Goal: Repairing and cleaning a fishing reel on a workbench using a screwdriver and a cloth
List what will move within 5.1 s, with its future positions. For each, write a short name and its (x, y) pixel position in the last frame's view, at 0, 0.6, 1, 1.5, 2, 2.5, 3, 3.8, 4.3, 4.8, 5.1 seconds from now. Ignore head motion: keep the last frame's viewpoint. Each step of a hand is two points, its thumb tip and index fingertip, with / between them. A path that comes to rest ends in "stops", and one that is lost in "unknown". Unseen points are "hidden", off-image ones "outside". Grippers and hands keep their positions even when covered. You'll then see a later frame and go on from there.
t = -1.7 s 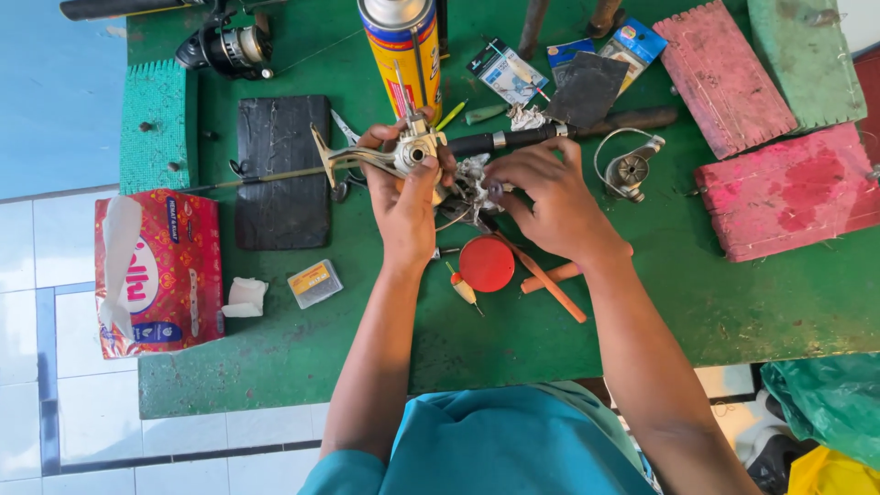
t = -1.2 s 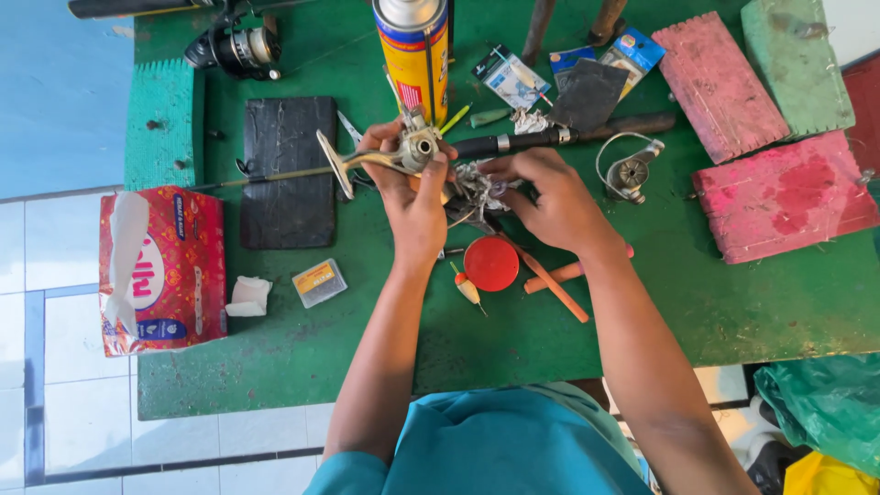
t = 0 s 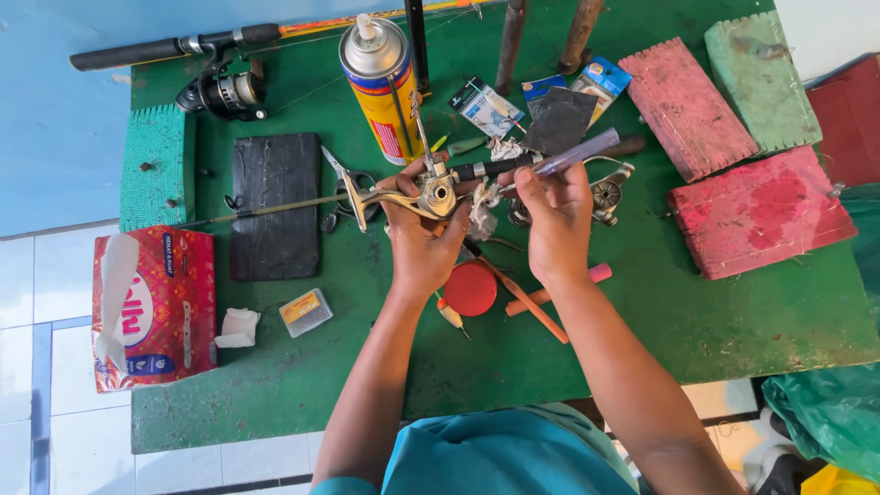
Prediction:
gold and silver fishing reel body: (435, 195) (449, 200) (439, 208) (421, 198) (419, 197) (407, 190) (438, 197) (451, 196) (456, 193) stops
screwdriver with clear purple handle: (557, 164) (551, 174) (556, 178) (586, 156) (525, 211) (585, 218) (579, 231) (539, 223) (530, 234) (528, 236) (531, 247)
left hand: (465, 203)/(424, 197) (475, 208)/(440, 218) (471, 211)/(426, 220) (457, 208)/(396, 201) (460, 215)/(399, 201) (435, 202)/(386, 191) (462, 213)/(424, 169) (470, 207)/(442, 183) (475, 204)/(443, 194) (466, 212)/(449, 203) (469, 210)/(452, 205)
right hand: (518, 170)/(538, 173) (515, 174)/(531, 189) (509, 186)/(529, 184) (546, 174)/(545, 165) (524, 213)/(524, 214) (536, 194)/(523, 197) (531, 224)/(530, 218) (494, 208)/(509, 211) (480, 212)/(495, 212) (483, 221)/(488, 225) (497, 222)/(494, 239)

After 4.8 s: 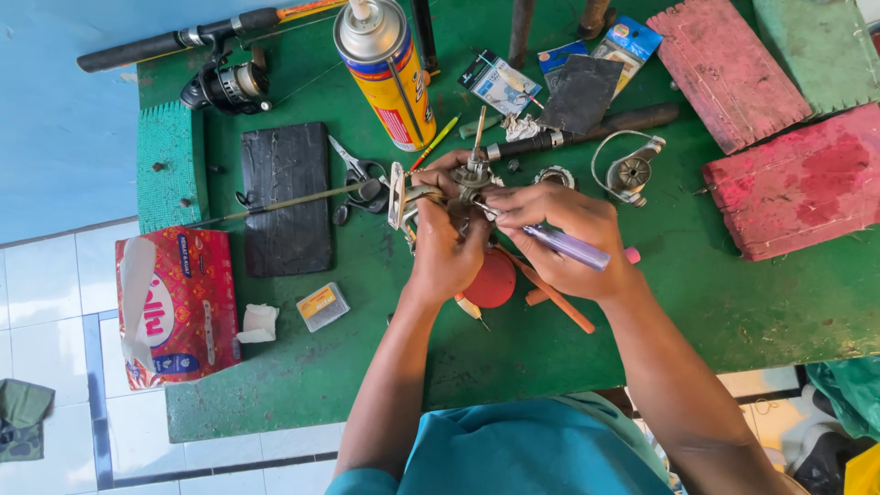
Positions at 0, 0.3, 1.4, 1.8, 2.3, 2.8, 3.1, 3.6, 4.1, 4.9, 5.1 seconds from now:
gold and silver fishing reel body: (466, 188) (468, 186) (453, 198) (458, 199) (453, 200) (401, 187) (430, 191) (433, 185) (415, 182) stops
screwdriver with clear purple handle: (543, 235) (547, 245) (524, 260) (528, 267) (536, 253) (584, 191) (571, 190) (573, 181) (555, 192) (550, 205) (550, 205)
left hand: (477, 205)/(458, 197) (480, 203)/(461, 199) (465, 206)/(450, 187) (466, 208)/(451, 191) (470, 206)/(438, 181) (429, 200)/(383, 196) (466, 197)/(437, 183) (474, 191)/(435, 185) (449, 188)/(397, 180) stops
right hand: (495, 219)/(499, 223) (510, 218)/(507, 237) (504, 234)/(496, 264) (507, 246)/(500, 264) (489, 238)/(497, 261) (541, 190)/(556, 177) (520, 181)/(542, 176) (534, 181)/(541, 163) (526, 195)/(519, 185) (514, 213)/(516, 205) (515, 215)/(516, 210)

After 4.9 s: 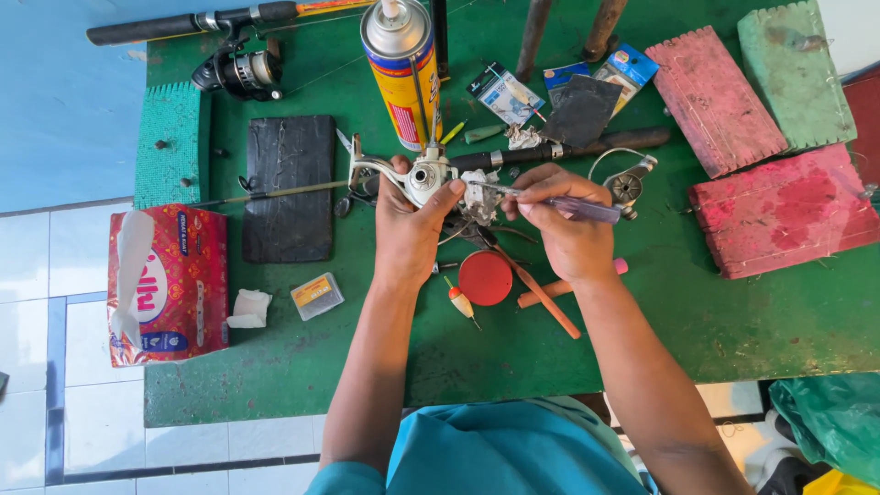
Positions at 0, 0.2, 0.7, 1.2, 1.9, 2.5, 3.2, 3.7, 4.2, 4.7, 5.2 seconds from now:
gold and silver fishing reel body: (422, 176) (423, 175) (417, 176) (438, 179) (442, 189) (438, 177) (456, 181) (455, 185) (454, 196) (464, 200) (463, 186)
screwdriver with clear purple handle: (553, 202) (553, 202) (551, 207) (592, 167) (580, 184) (559, 207) (539, 238) (537, 240) (526, 251) (537, 251) (537, 243)
crumpled dirty white cloth: (480, 197) (480, 197) (480, 197) (491, 188) (496, 187) stops
left hand: (456, 185)/(412, 170) (456, 185)/(413, 170) (450, 185)/(407, 167) (468, 194)/(417, 179) (469, 197)/(435, 187) (453, 197)/(419, 177) (477, 199)/(442, 195) (464, 199)/(452, 206) (469, 216)/(455, 193) (476, 230)/(472, 196) (482, 201)/(454, 196)
right hand: (519, 208)/(521, 201) (519, 211)/(520, 206) (514, 215)/(523, 221) (579, 162)/(565, 160) (545, 179)/(544, 173) (518, 205)/(523, 193) (501, 219)/(505, 216) (496, 218)/(496, 218) (492, 230)/(486, 243) (518, 248)/(509, 273) (499, 244)/(491, 220)

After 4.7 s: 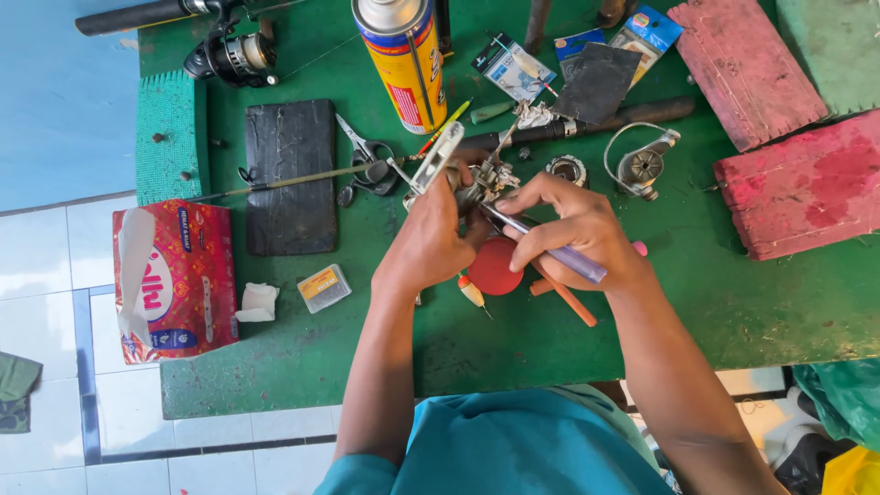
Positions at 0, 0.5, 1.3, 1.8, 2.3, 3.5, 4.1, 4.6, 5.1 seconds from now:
gold and silver fishing reel body: (466, 188) (463, 174) (463, 167) (463, 165) (460, 173) stops
screwdriver with clear purple handle: (546, 243) (544, 239) (537, 236) (556, 230) (560, 227) (565, 240) (553, 231) (541, 247) (554, 228)
left hand: (480, 219)/(474, 183) (485, 189)/(453, 186) (480, 175)/(460, 185) (479, 178)/(457, 185) (481, 181)/(440, 176) (483, 186)/(440, 177) (490, 181)/(454, 191) (481, 181)/(451, 188) (467, 181)/(445, 186)
right hand: (525, 240)/(515, 268) (503, 240)/(494, 214) (504, 210)/(501, 219) (513, 205)/(513, 217) (518, 211)/(525, 216) (518, 227)/(526, 240) (508, 211)/(526, 221) (503, 219)/(505, 236) (527, 216)/(521, 238)

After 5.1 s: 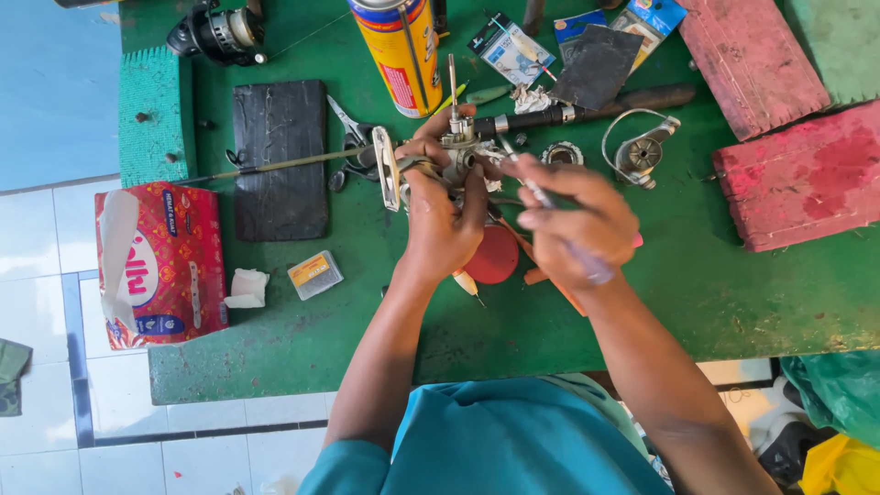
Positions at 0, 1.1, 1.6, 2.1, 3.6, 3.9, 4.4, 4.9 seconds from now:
gold and silver fishing reel body: (455, 155) (447, 167) (396, 143) (391, 162) (429, 180) (434, 175) (430, 177) (431, 181)
screwdriver with clear purple handle: (555, 214) (591, 201) (578, 175) (519, 186) (589, 208) (584, 200) (569, 187) (571, 189)
crumpled dirty white cloth: (492, 161) (492, 161) (492, 161) (468, 180) (481, 176) (487, 170) stops
left hand: (466, 163)/(443, 168) (472, 184)/(428, 156) (420, 145)/(381, 158) (415, 175)/(361, 160) (470, 181)/(409, 183) (473, 173)/(411, 177) (467, 175)/(409, 180) (470, 181)/(410, 179)
right hand: (527, 201)/(521, 224) (563, 204)/(588, 191) (556, 169)/(573, 149) (482, 176)/(481, 170) (579, 201)/(554, 170) (549, 191)/(544, 174) (529, 180)/(535, 175) (511, 179)/(529, 184)

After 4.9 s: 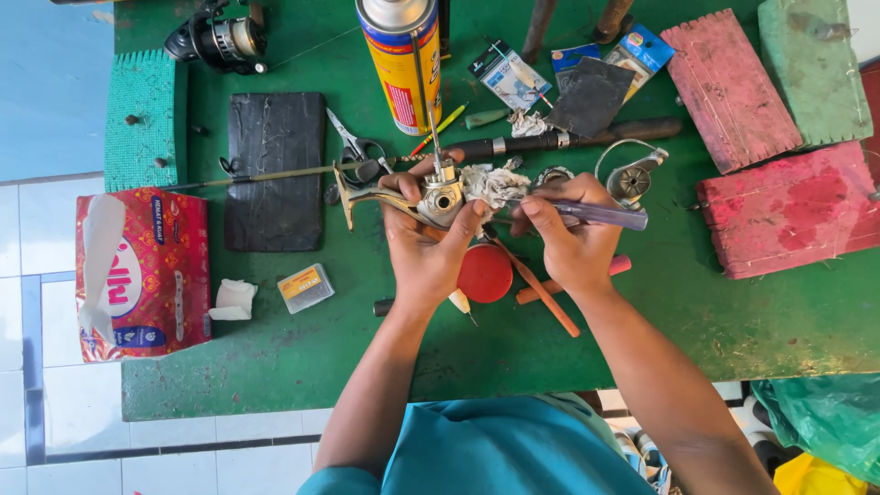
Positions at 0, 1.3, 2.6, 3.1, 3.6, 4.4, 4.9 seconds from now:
gold and silver fishing reel body: (440, 198) (428, 199) (447, 200) (460, 200) (476, 195) (466, 196) (472, 218)
screwdriver with clear purple handle: (573, 210) (542, 252) (585, 230) (586, 248) (515, 268) (523, 259) (527, 230)
crumpled dirty white cloth: (494, 187) (480, 193) (493, 212) (537, 205) (501, 216) (499, 198) (503, 220)
left hand: (479, 199)/(419, 195) (466, 197)/(407, 197) (487, 207)/(428, 197) (469, 217)/(437, 200) (483, 222)/(473, 214) (489, 231)/(466, 184) (475, 251)/(477, 164)
right hand: (516, 198)/(532, 204) (504, 231)/(512, 218) (544, 214)/(545, 176) (543, 212)/(547, 195) (512, 213)/(499, 211) (492, 216)/(499, 192) (498, 212)/(500, 209)

